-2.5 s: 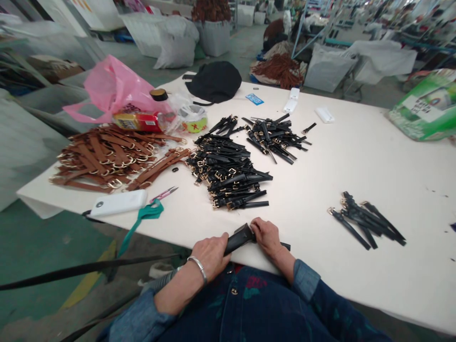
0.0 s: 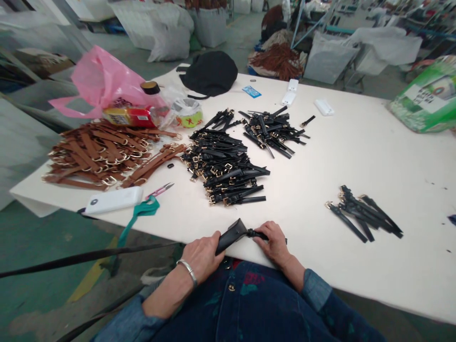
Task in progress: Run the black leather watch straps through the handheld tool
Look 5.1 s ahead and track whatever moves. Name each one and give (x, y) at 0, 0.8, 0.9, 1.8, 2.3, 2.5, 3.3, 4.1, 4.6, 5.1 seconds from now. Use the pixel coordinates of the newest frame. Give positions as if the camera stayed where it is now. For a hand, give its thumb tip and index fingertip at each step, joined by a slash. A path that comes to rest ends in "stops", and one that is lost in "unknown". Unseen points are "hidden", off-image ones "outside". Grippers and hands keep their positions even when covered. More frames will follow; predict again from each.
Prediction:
black handheld tool: (230, 236) (233, 236) (233, 233) (229, 235) (228, 235) (228, 235) (228, 241) (216, 245) (210, 238) (217, 248)
black leather strap with gold buckle: (266, 237) (266, 237) (265, 237) (266, 237) (262, 235) (262, 235) (288, 222) hidden hidden hidden
black leather strap with gold buckle: hidden hidden hidden hidden hidden hidden hidden (242, 204) (249, 228) (253, 233)
black leather strap with gold buckle: hidden hidden hidden hidden hidden hidden hidden (241, 197) (248, 208) (248, 208)
left hand: (224, 250)/(220, 242) (225, 250)/(220, 244) (227, 248)/(222, 242) (223, 250)/(217, 244) (222, 251)/(216, 245) (222, 251)/(217, 245) (220, 257)/(216, 250) (209, 265)/(205, 256) (205, 256)/(199, 250) (210, 266)/(205, 258)
right hand: (255, 238)/(255, 232) (255, 237)/(253, 230) (255, 237)/(253, 229) (262, 242)/(261, 232) (256, 239)/(256, 232) (256, 238)/(254, 231) (286, 225)/(285, 217) (239, 210)/(238, 205) (249, 231)/(244, 230) (246, 238)/(242, 232)

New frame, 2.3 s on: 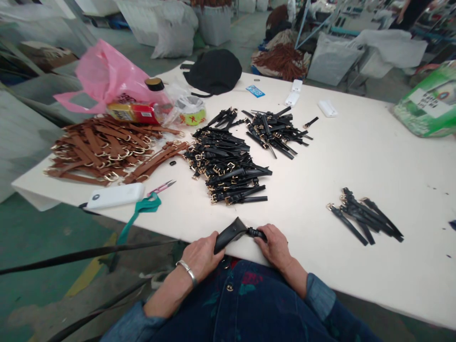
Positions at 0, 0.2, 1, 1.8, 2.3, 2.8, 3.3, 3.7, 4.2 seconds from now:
black handheld tool: (229, 234) (229, 234) (229, 239) (218, 243) (212, 236) (218, 246) (219, 241) (221, 236) (218, 241)
black leather strap with gold buckle: (263, 235) (263, 235) (289, 223) hidden hidden hidden hidden hidden hidden
black leather strap with gold buckle: hidden hidden hidden (244, 204) (251, 227) (255, 233) stops
black leather strap with gold buckle: hidden hidden hidden (242, 196) (250, 208) stops
left hand: (223, 250)/(218, 243) (224, 249)/(218, 243) (222, 255)/(217, 248) (211, 262)/(206, 254) (206, 254)/(200, 248) (211, 264)/(206, 256) (214, 256)/(207, 249) (216, 252)/(209, 247) (213, 258)/(206, 253)
right hand: (258, 238)/(258, 232) (257, 238)/(256, 231) (288, 226)/(287, 217) (241, 209)/(240, 204) (250, 230)/(246, 229) (247, 237)/(243, 231) (247, 237)/(242, 228) (242, 239)/(239, 229) (243, 237)/(240, 231)

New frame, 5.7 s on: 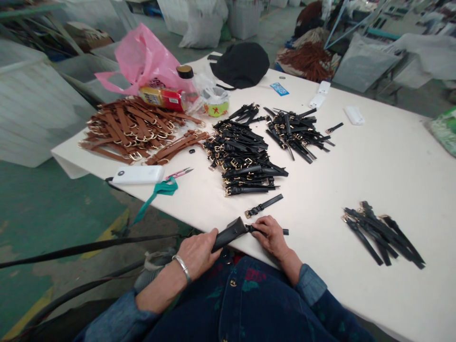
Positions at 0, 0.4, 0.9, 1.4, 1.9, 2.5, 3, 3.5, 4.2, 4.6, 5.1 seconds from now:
black handheld tool: (229, 233) (236, 233) (237, 233) (234, 227) (237, 226) (238, 231) (235, 230) (231, 228) (235, 234) (238, 236) (238, 236)
left hand: (222, 248)/(216, 242) (225, 247)/(222, 240) (226, 245)/(223, 239) (225, 241)/(221, 234) (227, 238)/(223, 231) (229, 244)/(224, 237) (227, 242)/(223, 234) (222, 239)/(218, 233) (225, 245)/(220, 240) (230, 248)/(225, 242) (229, 249)/(225, 243)
right hand: (254, 233)/(251, 227) (256, 232)/(251, 226) (256, 232)/(251, 226) (256, 232)/(252, 225) (257, 234)/(255, 224) (263, 235)/(262, 228) (264, 236)/(262, 229) (263, 235)/(260, 227) (264, 239)/(262, 238) (262, 237)/(259, 231) (259, 230)/(259, 232)

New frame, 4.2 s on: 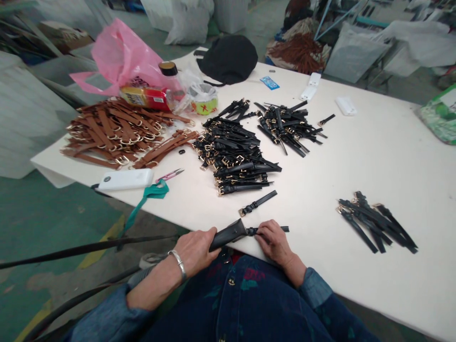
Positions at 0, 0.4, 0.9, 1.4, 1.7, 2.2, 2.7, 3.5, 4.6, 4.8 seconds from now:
black handheld tool: (229, 234) (232, 236) (232, 235) (232, 236) (236, 234) (247, 227) (249, 228) (246, 226) (232, 233) (231, 234)
left hand: (219, 246)/(214, 241) (224, 248)/(219, 243) (222, 249)/(219, 243) (223, 250)/(218, 244) (228, 247)/(221, 241) (239, 240)/(234, 231) (239, 241)/(234, 232) (237, 240)/(231, 233) (223, 248)/(218, 243) (222, 248)/(217, 243)
right hand: (259, 236)/(257, 235) (257, 235)/(254, 228) (254, 227)/(254, 230) (263, 228)/(261, 228) (262, 235)/(258, 227) (262, 236)/(261, 228) (262, 236)/(260, 229) (263, 236)/(260, 228) (260, 237)/(259, 232) (260, 238)/(260, 232)

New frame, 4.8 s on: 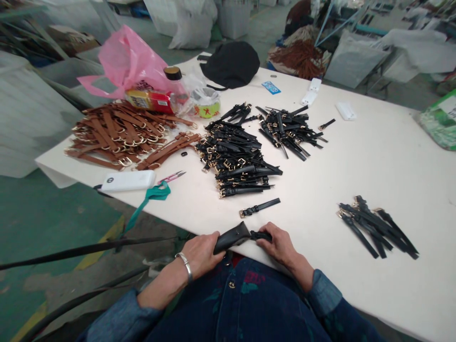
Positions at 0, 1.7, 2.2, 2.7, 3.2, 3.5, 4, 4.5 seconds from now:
black handheld tool: (232, 237) hidden (226, 241) (223, 241) (234, 240) (229, 234) (228, 238) (232, 228)
black leather strap with gold buckle: (266, 236) (267, 239) (335, 220) (347, 230) stops
black leather strap with gold buckle: (260, 207) (260, 207) (260, 207) (261, 220) (262, 233) stops
right hand: (260, 241)/(260, 235) (254, 243)/(256, 239) (328, 223)/(333, 215) unknown

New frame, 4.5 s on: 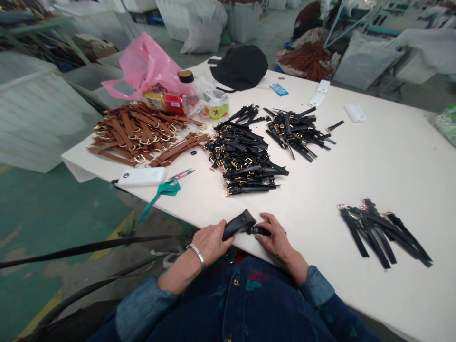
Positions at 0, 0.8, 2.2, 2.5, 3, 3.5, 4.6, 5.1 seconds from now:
black handheld tool: (239, 224) (228, 225) (236, 241) (238, 240) (236, 241) (237, 229) (231, 228) (231, 226)
left hand: (233, 237)/(226, 232) (223, 241)/(214, 235) (229, 255)/(223, 247) (230, 254)/(225, 245) (229, 255)/(224, 247) (231, 242)/(223, 237) (226, 241)/(220, 235) (225, 238)/(219, 234)
right hand: (259, 236)/(257, 228) (267, 230)/(263, 229) (262, 234)/(262, 235) (261, 229)/(260, 230) (266, 242)/(261, 232) (264, 237)/(261, 230) (257, 226)/(254, 220) (259, 227)/(256, 222)

